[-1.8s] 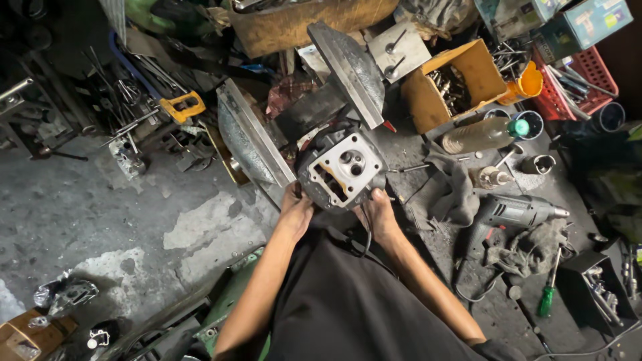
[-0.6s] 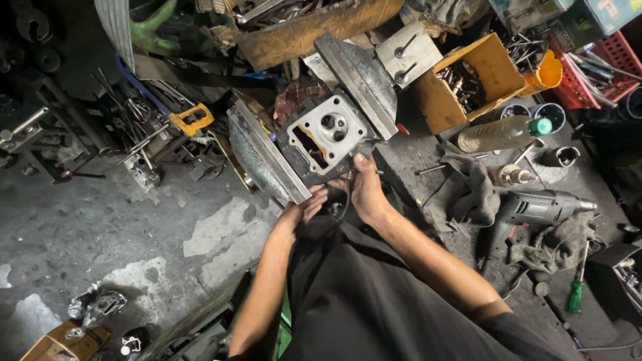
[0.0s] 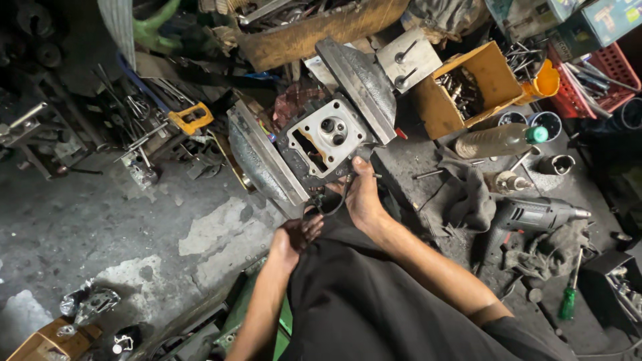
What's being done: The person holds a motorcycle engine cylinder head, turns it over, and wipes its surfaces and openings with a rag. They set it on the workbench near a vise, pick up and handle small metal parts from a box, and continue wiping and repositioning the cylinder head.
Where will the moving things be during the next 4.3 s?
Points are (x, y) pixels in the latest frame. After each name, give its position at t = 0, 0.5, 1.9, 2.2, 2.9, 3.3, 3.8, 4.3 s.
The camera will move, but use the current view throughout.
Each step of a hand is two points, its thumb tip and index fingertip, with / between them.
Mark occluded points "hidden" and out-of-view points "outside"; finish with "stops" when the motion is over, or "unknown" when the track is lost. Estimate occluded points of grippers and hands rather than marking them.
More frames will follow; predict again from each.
motorcycle engine cylinder head: (327, 138) (335, 112) (322, 116) (315, 109) (311, 112) (269, 117) stops
grey ribbed rag: (468, 197) (468, 197) (468, 197) (468, 197) (468, 197) (468, 197) (399, 200) (331, 205)
left hand: (297, 219)/(304, 218) (247, 103)/(268, 103) (300, 196)/(303, 199) (296, 182)/(293, 171) (283, 152)/(278, 143) (284, 174)/(275, 175) (392, 246)/(398, 243) (421, 275)/(420, 257)
right hand: (358, 160)/(343, 152) (367, 129)/(353, 125) (346, 131)/(347, 128) (338, 123)/(339, 123) (336, 127)/(341, 126) (331, 171)/(338, 151) (452, 267)/(459, 259) outside/(410, 356)

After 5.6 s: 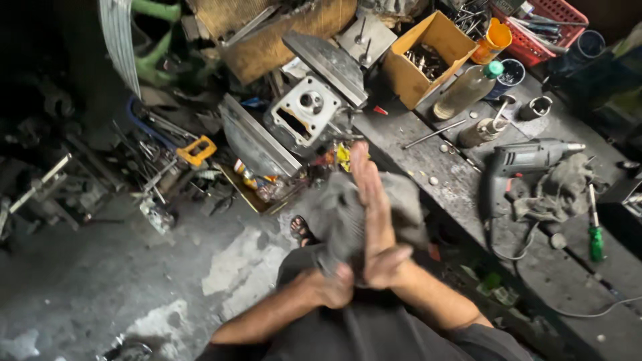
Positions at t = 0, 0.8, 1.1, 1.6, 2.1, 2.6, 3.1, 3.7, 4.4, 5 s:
grey ribbed rag: (353, 216) (289, 170) (408, 168) (362, 115) (369, 110) (375, 151) (354, 184) (375, 179) (376, 185) (358, 203)
left hand: (365, 280)/(372, 252) (222, 161)/(242, 153) (298, 203)/(297, 199) (351, 206)/(350, 193) (347, 214)/(346, 198) (312, 211)/(314, 196) (317, 188)/(315, 165) (352, 152)/(355, 149) (392, 170)/(379, 161) (302, 202)/(295, 177)
right hand: (403, 248)/(372, 166) (356, 164)/(356, 160) (414, 123)/(399, 86) (351, 96)/(333, 87) (359, 83)/(328, 74) (337, 109)/(321, 94) (359, 169)/(349, 160) (445, 182)/(447, 178) (435, 185)/(423, 152) (452, 189)/(449, 191)

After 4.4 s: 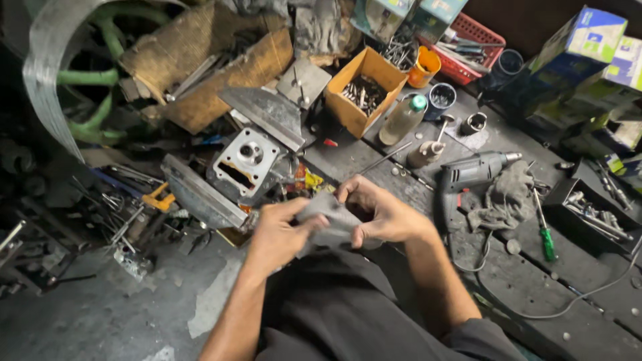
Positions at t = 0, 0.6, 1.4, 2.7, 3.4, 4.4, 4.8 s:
grey ribbed rag: (329, 221) (310, 243) (301, 238) (277, 224) (261, 231) (267, 210) (267, 236)
left hand: (324, 218)/(315, 209) (246, 257)/(238, 233) (299, 239)/(295, 230) (289, 249)/(283, 216) (254, 254)/(263, 231) (261, 244)/(266, 228) (249, 262)/(259, 247)
right hand: (352, 237)/(344, 203) (374, 234)/(377, 233) (351, 225)/(334, 218) (263, 171)/(232, 157) (259, 172)/(231, 156) (265, 151)/(235, 148) (260, 174)/(260, 181)

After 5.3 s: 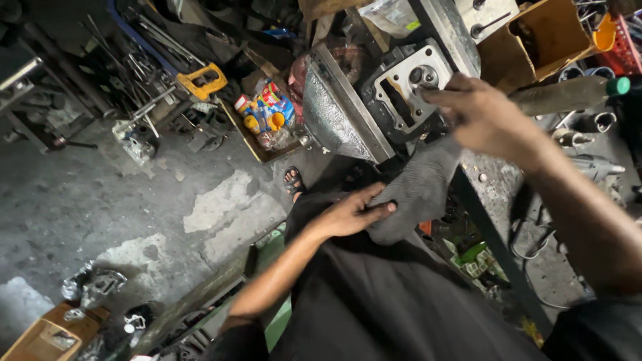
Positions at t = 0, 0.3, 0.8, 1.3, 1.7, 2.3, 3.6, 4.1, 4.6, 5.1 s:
grey ribbed rag: (419, 189) (416, 187) (401, 188) (404, 188) (415, 181) (467, 176) (573, 195) (587, 206) (552, 178) (477, 145)
left hand: (393, 211)/(395, 198) (391, 207)/(397, 190) (364, 209)/(368, 190) (361, 214)/(368, 201) (380, 212)/(385, 202) (424, 210)/(425, 193) (543, 192)/(530, 186) (568, 191)/(559, 183) (498, 186)/(484, 186) (475, 175)/(464, 164)
right hand: (446, 130)/(420, 92) (452, 121)/(438, 82) (452, 131)/(429, 87) (459, 101)/(461, 70) (456, 112)/(433, 81) (478, 106)/(451, 91) (545, 182)/(539, 175) (545, 206)/(529, 204) (591, 178)/(549, 176) (486, 111)/(471, 90)

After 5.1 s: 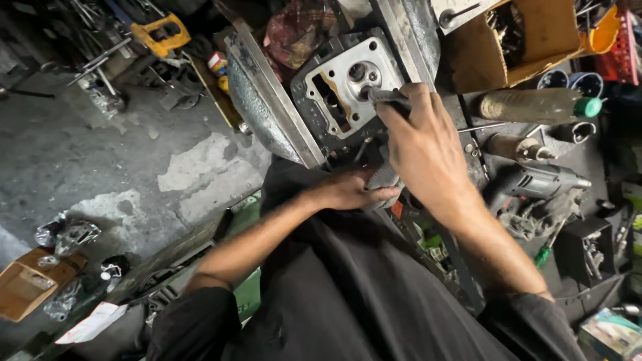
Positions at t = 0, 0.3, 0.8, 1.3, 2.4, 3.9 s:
grey ribbed rag: (386, 170) (394, 166) (409, 182) (400, 196) outside (581, 156)
left hand: (395, 194)/(396, 176) (381, 192)/(385, 178) (390, 203)/(396, 179) (393, 187)/(405, 174) (486, 259)/(490, 258) (410, 181)/(414, 156)
right hand: (399, 135)/(385, 110) (390, 114)/(361, 101) (421, 144)/(400, 116) (411, 205)/(391, 198) outside (546, 161)/(569, 158)

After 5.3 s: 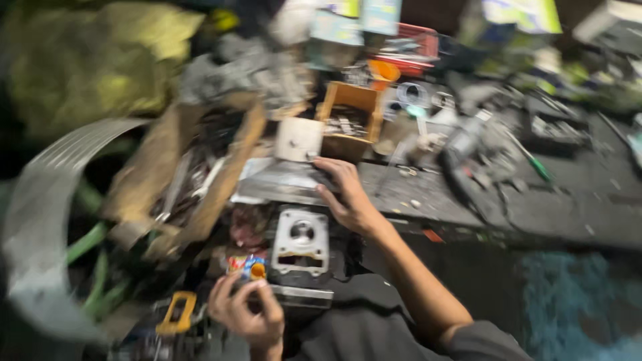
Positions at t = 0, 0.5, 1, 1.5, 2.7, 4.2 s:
right hand: (320, 188)/(318, 163) (406, 256)/(414, 234) (498, 287)/(499, 266) outside (624, 328)/(617, 330) outside

